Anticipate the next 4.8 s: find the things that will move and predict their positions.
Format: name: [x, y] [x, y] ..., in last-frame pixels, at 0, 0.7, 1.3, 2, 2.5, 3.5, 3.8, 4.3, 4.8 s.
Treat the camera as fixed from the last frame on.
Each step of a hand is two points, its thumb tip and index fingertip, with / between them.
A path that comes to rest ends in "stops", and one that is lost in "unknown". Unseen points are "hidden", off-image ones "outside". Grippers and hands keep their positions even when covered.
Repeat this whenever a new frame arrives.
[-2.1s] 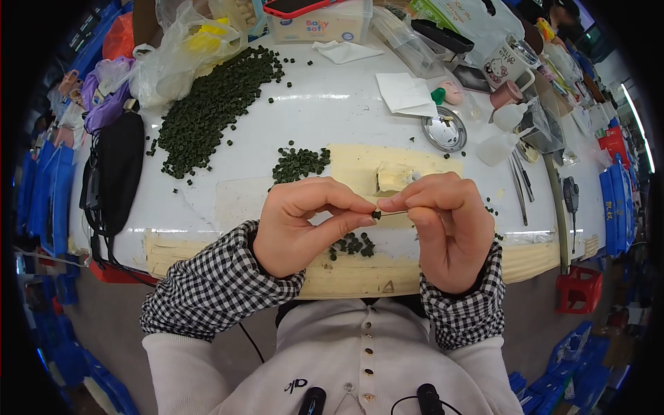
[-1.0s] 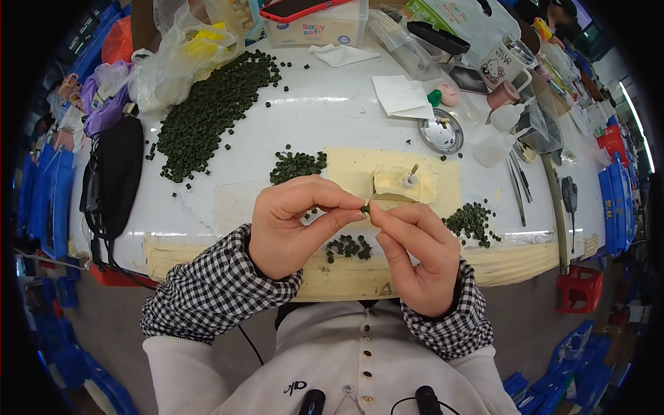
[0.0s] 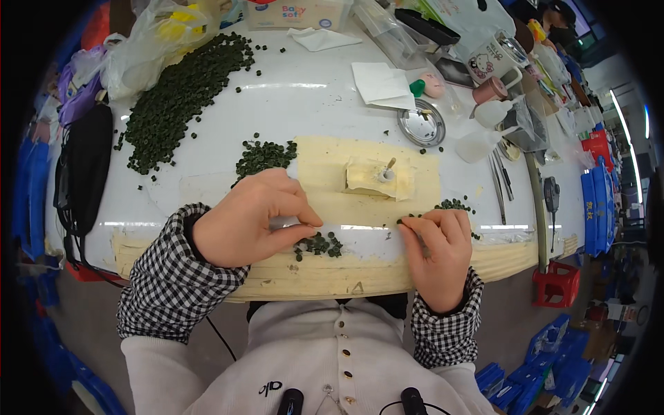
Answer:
small dark green plastic piece: hidden hidden [339, 214] [341, 219] [344, 221] [351, 231] [352, 232] [346, 216] [344, 212]
tiny dark green plastic cap: hidden hidden [404, 220] [370, 225] [367, 226] [359, 228] [356, 230] hidden hidden
left hand: [303, 227]/[310, 218] [288, 199]/[286, 190] [324, 223]/[334, 207] [330, 227]/[340, 215] [330, 231]/[338, 216] [334, 238]/[340, 226] [334, 239]/[341, 229] [329, 228]/[333, 214] [325, 223]/[334, 211]
right hand: [409, 229]/[414, 221] [403, 218]/[407, 213] [405, 230]/[409, 221] [369, 239]/[367, 216] [365, 242]/[365, 219] [358, 241]/[356, 222] [358, 243]/[354, 225] [357, 238]/[350, 215] [354, 238]/[346, 213]

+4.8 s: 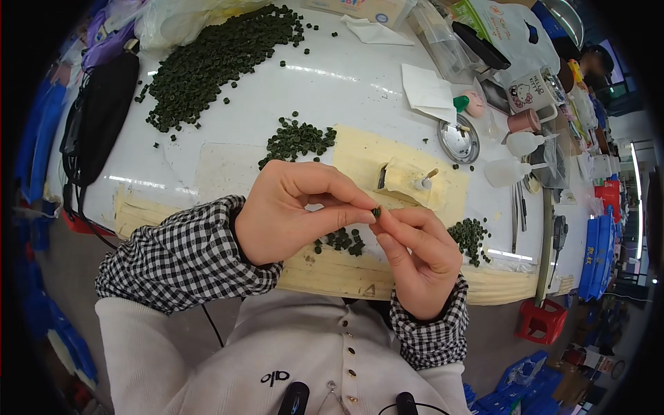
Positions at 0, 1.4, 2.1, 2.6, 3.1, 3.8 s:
needle applicator with wooden handle: [431, 174] [431, 174] [418, 214] [411, 213] [439, 180] [432, 174]
right hand: [379, 239]/[378, 212] [438, 197]/[450, 175] [419, 212]/[424, 199] [414, 210]/[412, 201] [443, 182]/[451, 175] [381, 243]/[382, 206]

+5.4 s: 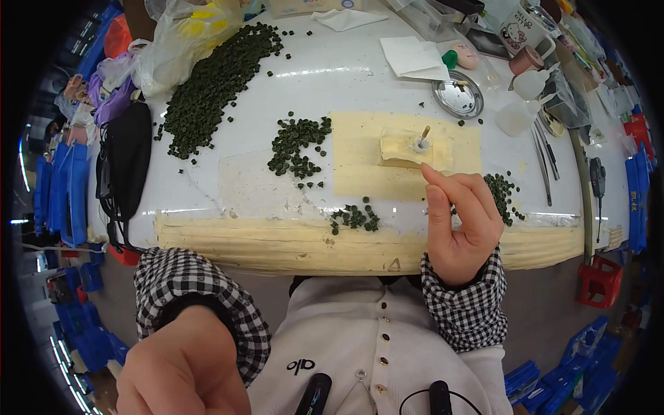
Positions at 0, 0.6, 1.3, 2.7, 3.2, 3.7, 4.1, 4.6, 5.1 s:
small dark green plastic piece: hidden hidden hidden [392, 178] [400, 188] hidden hidden hidden [407, 196]
tiny dark green plastic cap: hidden hidden hidden [425, 190] [413, 193] stops
right hand: [427, 188]/[431, 167] [427, 189]/[428, 168] [448, 205]/[453, 199] [427, 201]/[421, 178] [412, 204]/[414, 183] [406, 205]/[405, 183] [405, 207]/[406, 183] [402, 211]/[401, 188] [408, 207]/[412, 186]

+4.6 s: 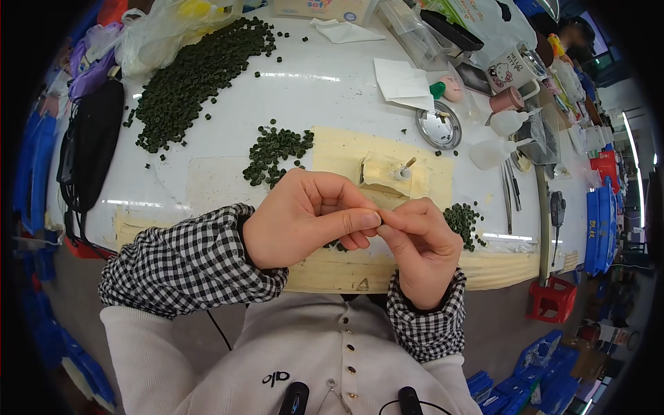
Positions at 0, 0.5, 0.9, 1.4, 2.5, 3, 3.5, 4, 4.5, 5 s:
needle applicator with wooden handle: [410, 163] [410, 163] [410, 163] [410, 163] [410, 163] [435, 169] [413, 207] [440, 184] [409, 164] [409, 164]
small dark green plastic piece: hidden [386, 222] [380, 207] [379, 207] [377, 207] [376, 207] [377, 208] [377, 207] [366, 193] [370, 190]
left hand: [369, 218]/[372, 220] [369, 229]/[379, 215] [360, 219]/[374, 203] [361, 218]/[375, 205] [357, 216]/[368, 205] [355, 214]/[369, 203] [356, 215]/[374, 203] [355, 215]/[369, 202] [347, 201]/[356, 189] [351, 199]/[363, 186]
right hand: [377, 234]/[381, 213] [384, 231]/[392, 212] [380, 231]/[384, 207] [381, 231]/[383, 206] [429, 192]/[438, 168] [447, 171]/[454, 164] [417, 199]/[419, 188] [442, 180]/[444, 174] [416, 182]/[426, 165] [378, 220]/[378, 188]

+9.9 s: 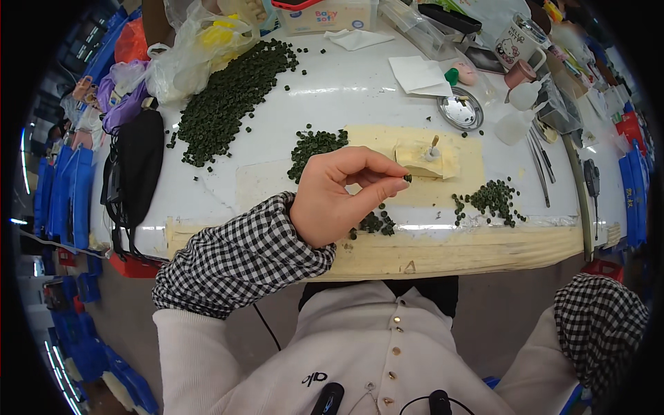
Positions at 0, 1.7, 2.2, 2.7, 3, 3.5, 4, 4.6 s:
small dark green plastic piece: [408, 178] [376, 190] [371, 208] [372, 205] [372, 205] hidden hidden hidden
tiny dark green plastic cap: hidden hidden hidden [456, 199] [455, 199] [442, 205] [427, 211] [426, 210]
left hand: [395, 189]/[399, 176] [366, 194]/[368, 187] [362, 207]/[365, 199] [334, 183]/[333, 172] [334, 174]/[332, 167] [392, 209]/[401, 201] [393, 200]/[408, 195] [394, 201]/[404, 197]

